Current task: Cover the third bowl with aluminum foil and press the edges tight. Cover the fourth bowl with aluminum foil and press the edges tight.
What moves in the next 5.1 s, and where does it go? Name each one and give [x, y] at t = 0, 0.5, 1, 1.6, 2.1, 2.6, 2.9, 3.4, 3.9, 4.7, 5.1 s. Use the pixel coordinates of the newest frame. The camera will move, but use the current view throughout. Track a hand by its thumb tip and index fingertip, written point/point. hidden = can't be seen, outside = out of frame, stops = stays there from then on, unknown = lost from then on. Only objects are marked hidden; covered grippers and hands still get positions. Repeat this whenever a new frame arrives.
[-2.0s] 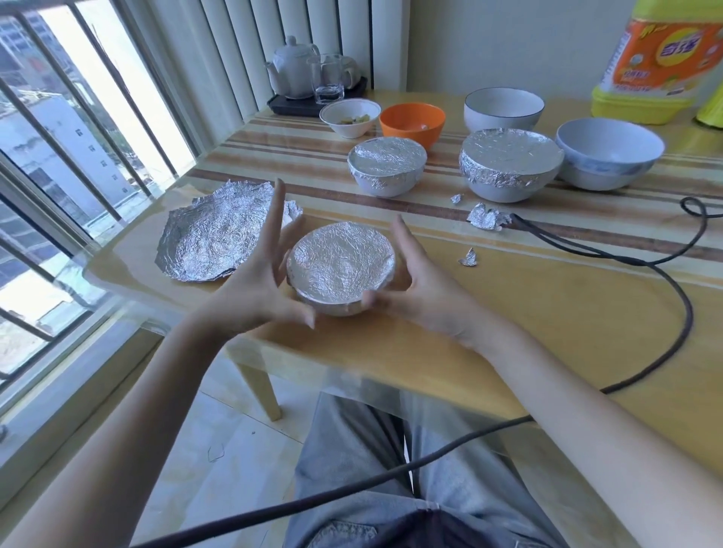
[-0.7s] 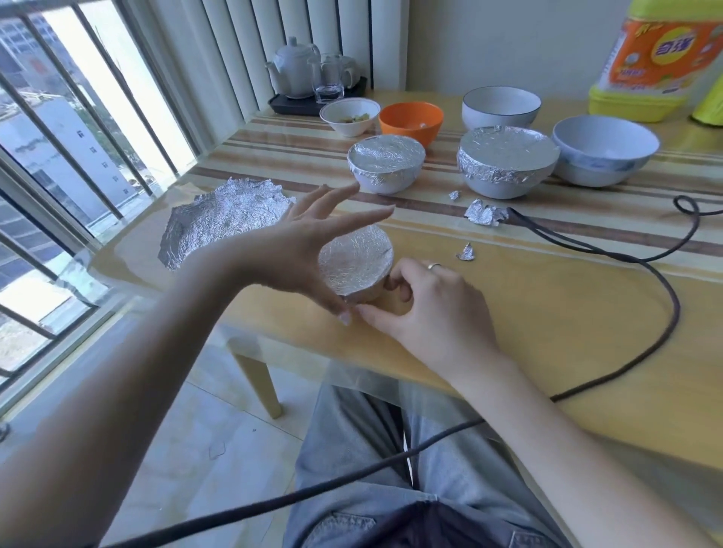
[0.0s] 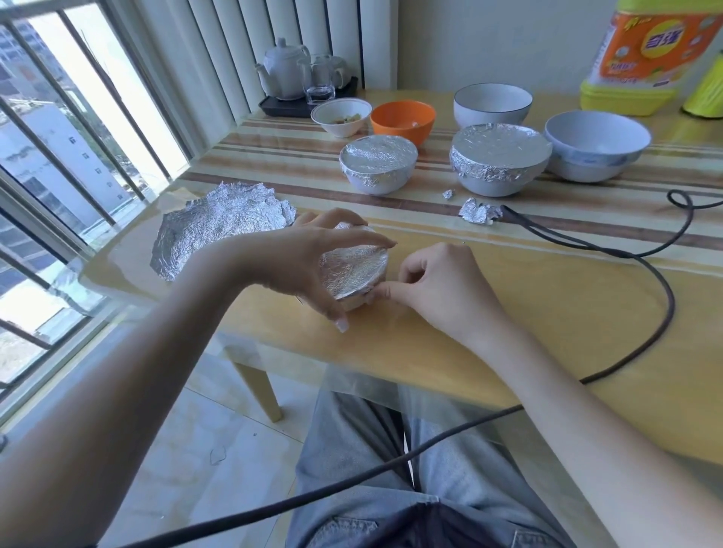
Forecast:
foil-covered white bowl: [342, 269] [343, 269] [343, 269] [343, 270] [336, 265] [335, 265] [414, 228] [595, 192] stops
blue-patterned bowl with food: [596, 146] [596, 146] [596, 146] [596, 146] [596, 146] [596, 146] [596, 146] [596, 146] [596, 146] [589, 95] [368, 187]
left hand: [354, 335]/[402, 244] [355, 336]/[402, 242] [350, 323]/[401, 244] [344, 329]/[401, 236] [280, 197]/[318, 201] [249, 241]/[302, 232] [335, 192]/[404, 196] [536, 137]/[582, 162] [546, 176]/[572, 185] [485, 84]/[505, 88] [318, 192]/[303, 156]
right hand: [366, 287]/[405, 299] [360, 285]/[412, 288] [385, 275]/[409, 284] [383, 305]/[387, 254] [367, 198]/[342, 213] [416, 223]/[367, 238] [479, 198]/[430, 203] [690, 153]/[621, 174] [692, 129]/[664, 153] [645, 89]/[658, 96] [419, 180]/[415, 191]

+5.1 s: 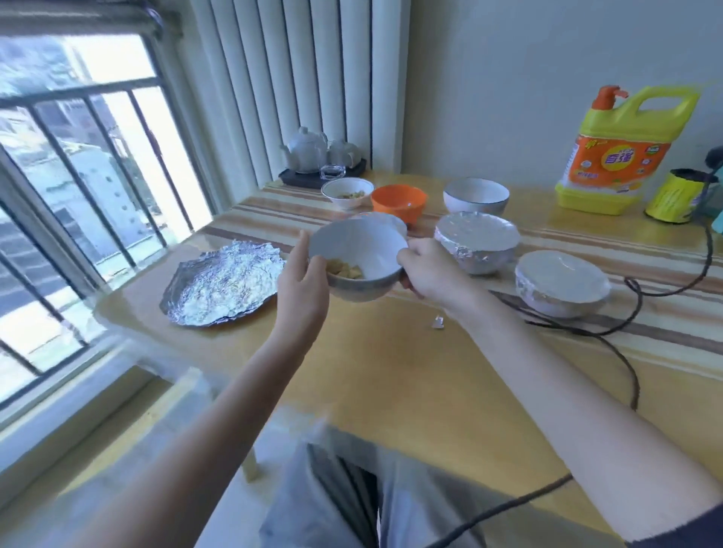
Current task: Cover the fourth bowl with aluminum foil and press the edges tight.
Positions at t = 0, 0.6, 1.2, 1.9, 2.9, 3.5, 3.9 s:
blue-patterned bowl with food: [358, 259] [333, 287] stops
aluminum foil sheet: [227, 281] [227, 281] [246, 280] [211, 248] [346, 286] stops
left hand: [316, 258]/[308, 227] [264, 295]/[262, 297] [234, 258]/[235, 264] [206, 252]/[191, 259] [299, 281]/[281, 278] [325, 242]/[321, 232] [326, 256]/[323, 245]
right hand: [404, 255]/[399, 265] [381, 240]/[378, 245] [349, 241]/[333, 244] [321, 228]/[306, 226] [380, 249]/[381, 248] [340, 247]/[333, 232] [342, 249]/[336, 242]

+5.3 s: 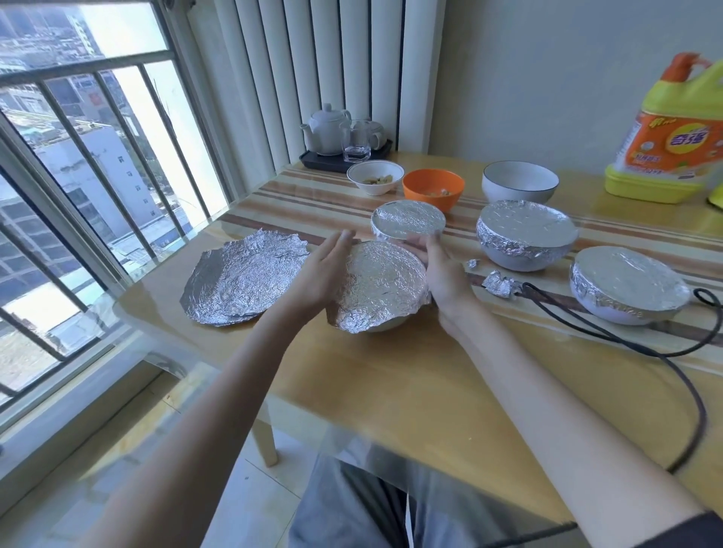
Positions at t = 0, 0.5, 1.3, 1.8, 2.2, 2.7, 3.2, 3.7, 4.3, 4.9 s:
blue-patterned bowl with food: [378, 292] [374, 290] [374, 298] [381, 299] [379, 301] [387, 307] [385, 309] [391, 311] [387, 312] [398, 316]
aluminum foil sheet: [380, 284] [373, 283] [374, 288] [381, 290] [379, 293] [389, 296] [385, 297] [392, 299] [387, 301] [397, 304]
left hand: [350, 227]/[364, 234] [333, 226]/[359, 237] [322, 218]/[346, 230] [338, 234]/[366, 256] [356, 240]/[371, 246] [344, 250]/[362, 260] [361, 239]/[384, 257] [344, 240]/[357, 242] [375, 242]/[396, 252] [363, 237]/[373, 226]
right hand: [430, 228]/[403, 238] [426, 250]/[417, 245] [420, 249]/[405, 252] [421, 246]/[400, 274] [387, 246]/[375, 238] [426, 231]/[412, 242] [420, 253]/[423, 285] [435, 220]/[405, 261] [443, 269]/[427, 257] [475, 240]/[451, 241]

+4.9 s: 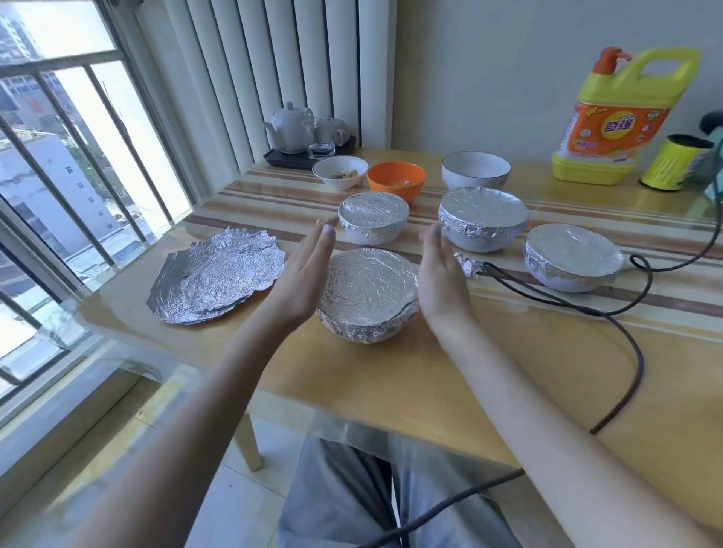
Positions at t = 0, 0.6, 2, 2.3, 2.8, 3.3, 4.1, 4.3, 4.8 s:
left hand: [330, 225]/[339, 215] [324, 224]/[341, 237] [320, 235]/[357, 254] [292, 238]/[327, 241] [307, 261]/[333, 252] [337, 212]/[369, 225] [343, 222]/[367, 231] [344, 215]/[363, 226] [299, 241]/[338, 244]
right hand: [434, 222]/[414, 226] [423, 240]/[401, 233] [412, 257]/[392, 262] [436, 253]/[428, 251] [413, 221]/[373, 245] [425, 232]/[394, 232] [397, 220]/[366, 235] [400, 213]/[362, 240] [430, 235]/[402, 232]

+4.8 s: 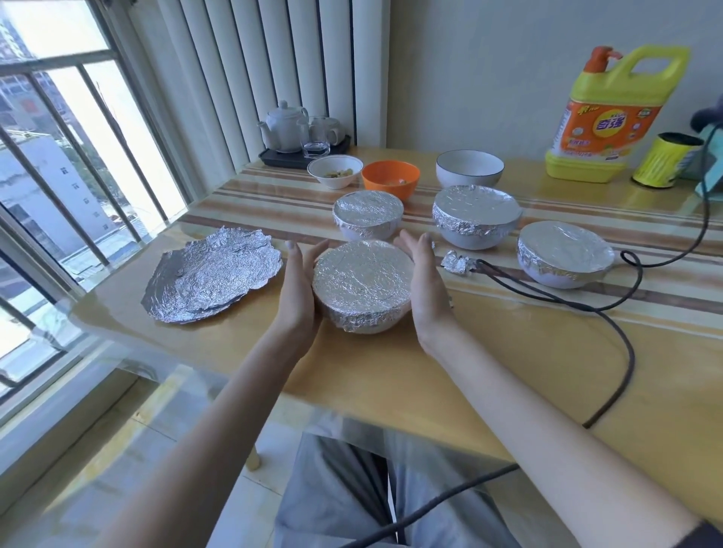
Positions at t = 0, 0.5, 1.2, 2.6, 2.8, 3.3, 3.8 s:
left hand: [293, 240]/[333, 242] [380, 308]/[369, 206] [366, 342]/[424, 256] [345, 353]/[411, 250] [347, 354]/[410, 254] [352, 354]/[408, 254] [356, 352]/[405, 252]
right hand: [424, 232]/[396, 229] [417, 328]/[428, 303] [402, 309]/[422, 311] [360, 330]/[407, 313] [369, 322]/[402, 312] [386, 318]/[403, 320] [386, 316]/[418, 308]

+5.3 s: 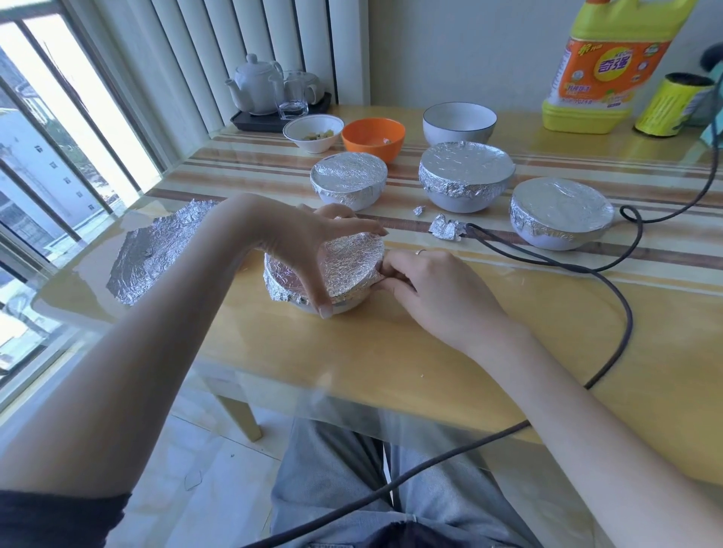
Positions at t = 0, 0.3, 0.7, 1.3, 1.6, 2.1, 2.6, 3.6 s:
left hand: [328, 324]/[390, 229] [330, 323]/[391, 227] [329, 323]/[387, 226] [326, 324]/[390, 230] [328, 323]/[389, 226] [326, 326]/[386, 227] [327, 321]/[388, 229] [350, 316]/[363, 219]
right hand: [374, 279]/[381, 277] [374, 285]/[388, 265] [374, 274]/[385, 258] [380, 274]/[376, 267] [380, 272]/[370, 266] [370, 271]/[358, 258] [375, 274]/[373, 265] [365, 260]/[372, 259]

